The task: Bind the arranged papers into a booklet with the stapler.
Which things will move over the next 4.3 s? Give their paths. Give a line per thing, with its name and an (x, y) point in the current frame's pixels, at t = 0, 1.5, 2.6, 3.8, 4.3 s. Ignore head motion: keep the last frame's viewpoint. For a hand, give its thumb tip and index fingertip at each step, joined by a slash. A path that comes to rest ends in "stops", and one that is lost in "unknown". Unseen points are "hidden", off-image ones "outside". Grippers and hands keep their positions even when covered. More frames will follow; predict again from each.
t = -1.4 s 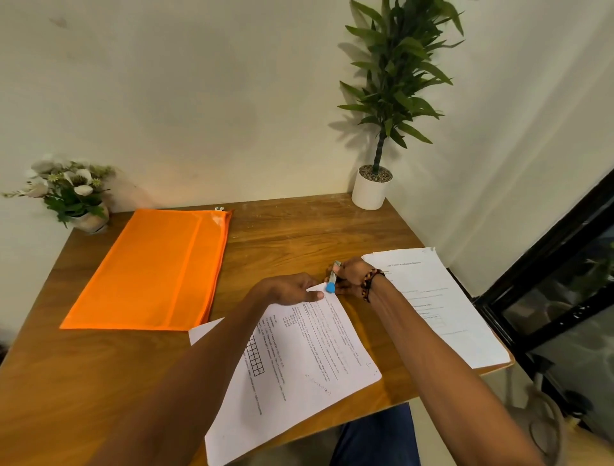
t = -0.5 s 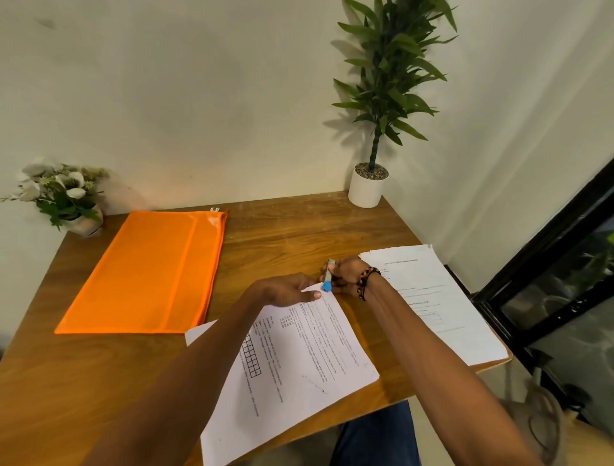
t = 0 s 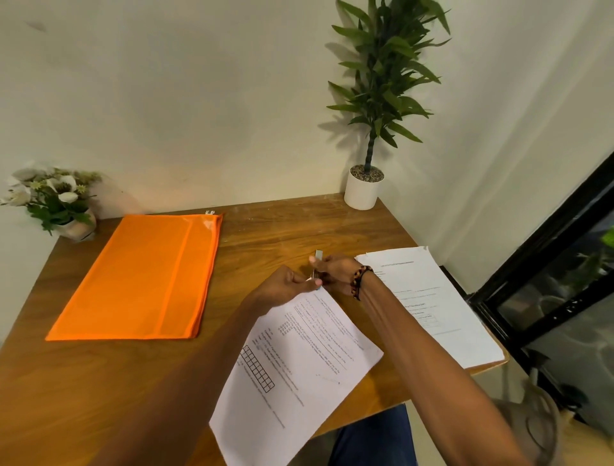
blue and silver stapler: (318, 265) (363, 265) (443, 244) (403, 263) (330, 249)
paper booklet with printed grid: (286, 370) (320, 335) (431, 294) (389, 300) (315, 281)
white printed paper stack with heading: (425, 303) (425, 303) hidden (390, 310) (318, 289)
left hand: (322, 283)/(318, 295) (304, 261)/(304, 261) (372, 260)/(373, 259) (345, 265)/(347, 249) (277, 250)/(271, 237)
right hand: (308, 260)/(311, 271) (347, 272)/(364, 273) (434, 249)/(450, 248) (399, 272)/(412, 267) (327, 259)/(337, 248)

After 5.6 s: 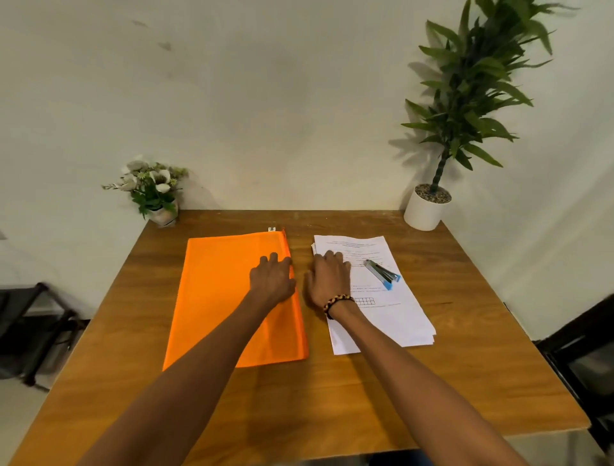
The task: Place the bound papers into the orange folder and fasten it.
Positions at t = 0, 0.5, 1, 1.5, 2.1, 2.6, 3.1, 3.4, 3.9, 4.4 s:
orange mesh zip folder: (237, 297) (226, 313) (260, 319) stops
blue and silver stapler: (382, 274) (382, 274) (382, 274) (382, 274) (382, 274) (372, 265) (413, 266) (417, 270) (425, 276) (425, 276)
left hand: (296, 277)/(286, 260) (280, 279)/(271, 257) (280, 280)/(276, 255) (283, 280)/(275, 250) (285, 276)/(273, 250) (299, 275)/(290, 259) (312, 275)/(304, 260) (314, 272)/(312, 262) (322, 252)/(312, 246) (345, 250)/(343, 241)
right hand: (312, 271)/(316, 268) (284, 287)/(286, 291) (281, 261)/(283, 271) (278, 249)/(275, 245) (298, 244)/(298, 243) (375, 269)/(382, 258) (417, 278)/(421, 265) (412, 271)/(412, 272) (377, 277)/(388, 267) (378, 275)/(387, 272)

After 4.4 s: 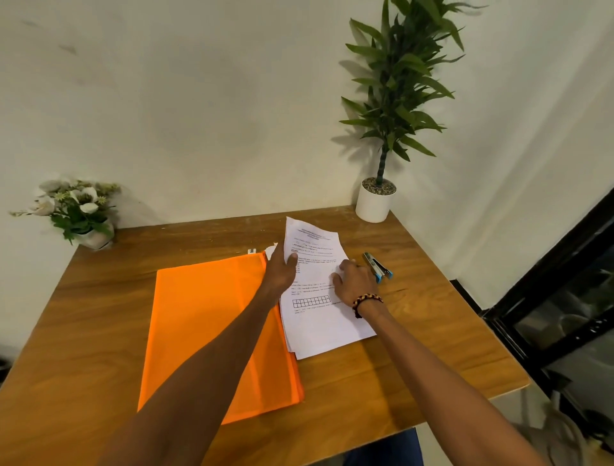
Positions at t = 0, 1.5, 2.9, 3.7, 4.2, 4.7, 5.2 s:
orange mesh zip folder: (217, 332) (217, 332) (213, 331) (217, 327) (199, 341) stops
paper booklet with printed grid: (319, 289) (270, 290) (312, 260) (288, 246) (271, 263) (254, 268) (260, 263)
left hand: (298, 252)/(296, 242) (261, 240)/(274, 240) (249, 270)/(248, 271) (243, 253)/(244, 259) (151, 283)/(156, 287) (156, 283)/(153, 283) (157, 283)/(155, 285)
right hand: (334, 272)/(343, 268) (277, 248)/(269, 255) (312, 250)/(324, 241) (287, 248)/(312, 244) (276, 258)/(298, 257) (251, 267)/(272, 266) (266, 258)/(291, 262)

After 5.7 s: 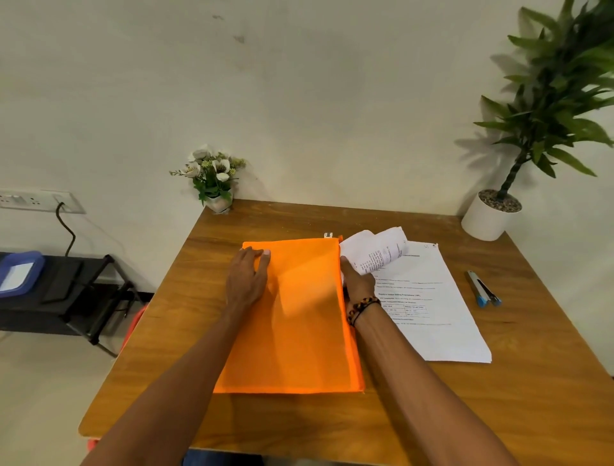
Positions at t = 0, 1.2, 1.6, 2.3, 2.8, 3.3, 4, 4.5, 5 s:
paper booklet with printed grid: (350, 264) (345, 276) (338, 288) (336, 308) (340, 312) (328, 311) (300, 319) (295, 321) (278, 318)
left hand: (266, 252)/(258, 252) (267, 252)/(259, 254) (266, 253)/(261, 256) (266, 253)/(258, 258) (267, 254)/(258, 252) (278, 262)/(267, 250) (271, 257)/(272, 253) unknown
right hand: (337, 258)/(345, 264) (345, 246)/(385, 263) (374, 255)/(378, 256) (365, 302)/(369, 286) (377, 311)/(372, 290) (364, 310)/(355, 294) (335, 274)/(332, 262) (338, 301)/(333, 299) (358, 284)/(354, 291)

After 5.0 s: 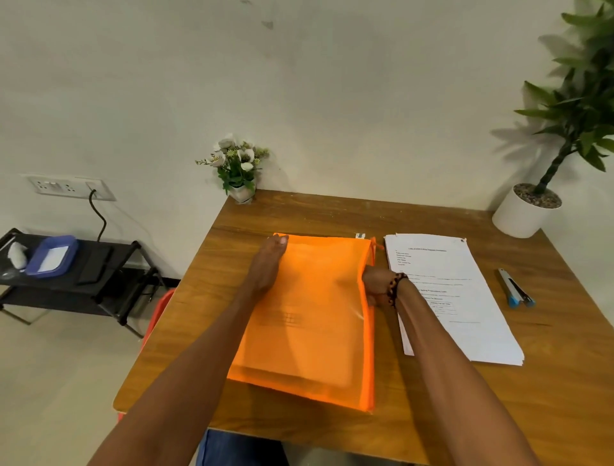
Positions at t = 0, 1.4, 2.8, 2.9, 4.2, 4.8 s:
orange mesh zip folder: (312, 314) (306, 290) stops
paper booklet with printed grid: (300, 309) (306, 284) stops
white printed paper stack with heading: (445, 294) (445, 294) (432, 287) (430, 280) (440, 287) (444, 296)
left hand: (283, 241)/(288, 240) (311, 264)/(300, 241) (393, 251)/(393, 238) (390, 248)/(389, 235) (355, 265)/(343, 258) (350, 245)/(345, 249)
right hand: (381, 279)/(377, 285) (369, 267)/(369, 270) (450, 267)/(454, 271) (445, 267)/(444, 265) (462, 279)/(454, 272) (461, 287)/(455, 284)

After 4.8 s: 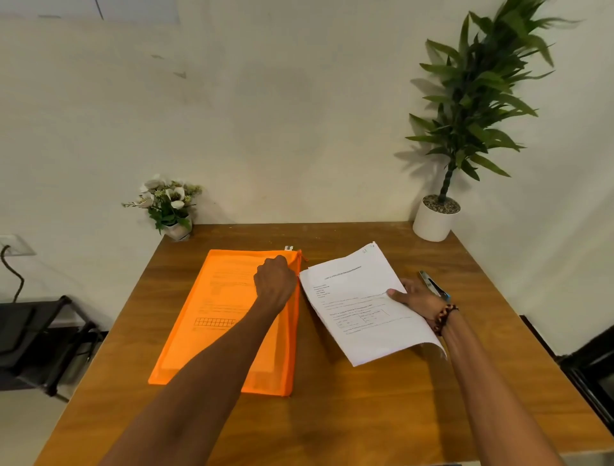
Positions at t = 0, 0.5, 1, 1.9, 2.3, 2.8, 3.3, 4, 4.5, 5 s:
orange mesh zip folder: (241, 317) (237, 318) (235, 323) (252, 317) (247, 319) (257, 325) (264, 331) (261, 331) (263, 333) (261, 336)
white printed paper stack with heading: (365, 303) (324, 312) (310, 317) (305, 316) (293, 318) (263, 324) (257, 329) stops
left hand: (285, 268)/(282, 272) (289, 268)/(289, 264) (286, 276)/(288, 266) (303, 289)/(300, 262) (246, 273)/(224, 260) (234, 272)/(214, 270) (250, 286)/(235, 269) (293, 303)/(291, 274) (310, 282)/(308, 261) (313, 279)/(313, 261)
right hand: (385, 292)/(381, 290) (343, 286)/(340, 282) (340, 287)/(337, 278) (328, 295)/(327, 290) (324, 299)/(317, 304) (307, 314)/(303, 316) (300, 301)/(301, 314) (312, 286)/(324, 283) (320, 272)/(324, 267) (326, 269)/(322, 270)

